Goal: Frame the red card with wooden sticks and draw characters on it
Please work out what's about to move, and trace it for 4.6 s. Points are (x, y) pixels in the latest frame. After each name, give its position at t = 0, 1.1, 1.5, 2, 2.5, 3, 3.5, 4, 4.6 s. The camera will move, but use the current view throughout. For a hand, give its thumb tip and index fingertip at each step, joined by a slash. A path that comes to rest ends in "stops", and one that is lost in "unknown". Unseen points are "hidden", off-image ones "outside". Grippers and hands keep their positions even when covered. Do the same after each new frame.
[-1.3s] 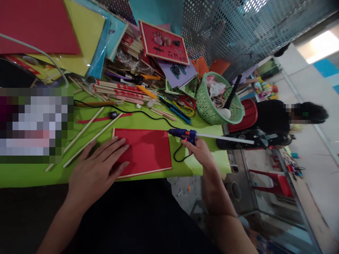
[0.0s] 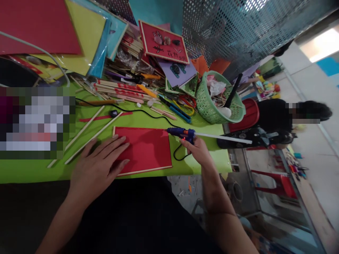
blue hot glue gun: (183, 134) (209, 136) (203, 138) stops
wooden stick: (94, 138) (94, 138) (94, 138) (94, 138) (94, 138) (94, 138) (94, 138) (97, 132) (122, 122)
left hand: (126, 160)/(130, 142) (122, 161)/(132, 142) (124, 160)/(130, 146) (109, 158)/(114, 148) (69, 170)/(75, 162) (70, 168)/(75, 160) (79, 147)/(80, 140) (84, 140)/(85, 143) (101, 141)/(99, 143)
right hand: (179, 140)/(180, 143) (223, 132)/(204, 139) (210, 139)/(210, 154) (129, 124)/(122, 126) (103, 123)/(105, 127) (150, 108)/(146, 110) (156, 114)/(152, 116) (149, 122)/(146, 124) (148, 127)/(145, 127)

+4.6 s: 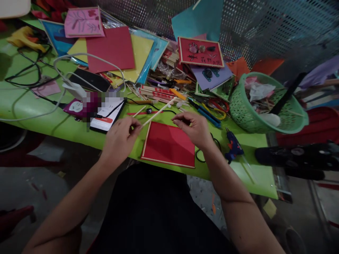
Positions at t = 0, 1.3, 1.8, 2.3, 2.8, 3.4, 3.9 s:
wooden stick: (155, 116) (169, 124) (169, 125) (169, 125) (169, 125) (170, 126) (173, 126)
left hand: (140, 127)/(138, 129) (150, 133)/(152, 128) (150, 133)/(151, 129) (149, 134)/(153, 122) (150, 132)/(155, 122) stops
right hand: (175, 121)/(172, 122) (173, 123)/(170, 126) (172, 125)/(169, 127) (173, 124)/(170, 127) (173, 125)/(171, 127) (175, 123)/(172, 125) (205, 129)/(199, 128)

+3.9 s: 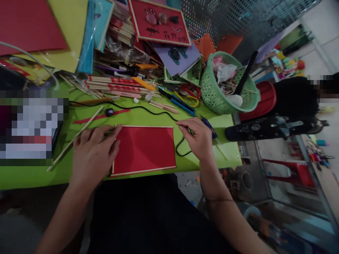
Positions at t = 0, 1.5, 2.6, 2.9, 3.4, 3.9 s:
wooden stick: (146, 126) (146, 126) (144, 127) (143, 127) (143, 128) (139, 128)
left hand: (117, 141)/(122, 125) (116, 141)/(120, 126) (126, 144)/(126, 127) (126, 144)/(125, 127) (120, 142)/(119, 124) (124, 145)/(125, 128)
right hand: (181, 126)/(174, 125) (170, 136)/(165, 128) (160, 140)/(156, 128) (160, 140)/(157, 128) (161, 140)/(157, 127) (147, 143)/(143, 128)

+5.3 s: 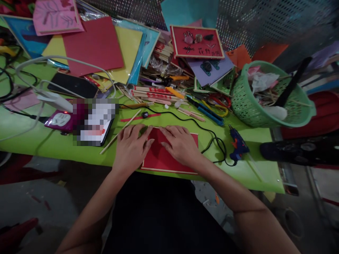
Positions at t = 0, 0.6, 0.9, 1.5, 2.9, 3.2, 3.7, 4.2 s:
left hand: (152, 140)/(152, 127) (153, 142)/(153, 125) (157, 144)/(157, 127) (157, 144)/(158, 127) (166, 143)/(169, 130) (167, 142)/(172, 132) (161, 141)/(169, 132) (159, 140)/(168, 131)
right hand: (161, 142)/(160, 128) (184, 139)/(181, 125) (196, 142)/(194, 131) (193, 144)/(192, 132) (182, 142)/(181, 130) stops

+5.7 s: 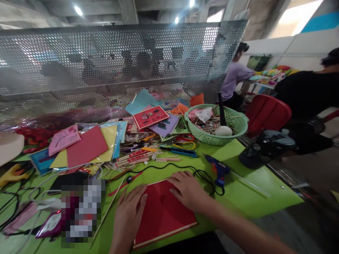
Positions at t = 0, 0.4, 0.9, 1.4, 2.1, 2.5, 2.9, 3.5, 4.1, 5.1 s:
wooden stick: (156, 182) (156, 182) (155, 182) (155, 182) (155, 182) (155, 183) (156, 183) (150, 187) (154, 184) (148, 193)
left hand: (144, 196)/(147, 186) (143, 196)/(145, 185) (143, 195)/(143, 186) (143, 196)/(144, 186) (146, 197)/(148, 187) (147, 198)/(149, 187) (148, 197)/(149, 185) (135, 194)/(138, 186) (146, 194)/(147, 185) (130, 204)/(128, 207)
right hand: (171, 189)/(166, 180) (171, 189)/(166, 180) (171, 189)/(166, 180) (171, 190)/(165, 180) (171, 191)/(165, 181) (170, 192)/(165, 181) (172, 188)/(168, 179) (172, 190)/(167, 180) (174, 187)/(167, 177) (195, 193)/(192, 187)

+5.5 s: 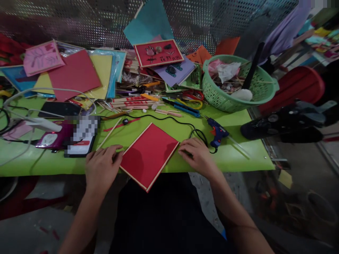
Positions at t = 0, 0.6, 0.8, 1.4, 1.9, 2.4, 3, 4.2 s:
wooden stick: (136, 140) (133, 149) stops
wooden stick: (107, 137) (107, 137) (107, 137) (104, 141) (111, 133) (128, 131) (157, 132) (153, 124)
left hand: (120, 152)/(121, 149) (132, 151)/(132, 148) (129, 143)/(130, 142) (114, 131)/(115, 125) (110, 132)/(113, 125) (132, 130)/(133, 114) (151, 127)/(160, 119) (137, 121)/(138, 122)
right hand: (179, 151)/(178, 152) (171, 145)/(169, 135) (173, 144)/(171, 135) (174, 145)/(171, 138) (175, 146)/(172, 138) (177, 143)/(172, 135) (167, 129)/(167, 130) (175, 125)/(174, 126)

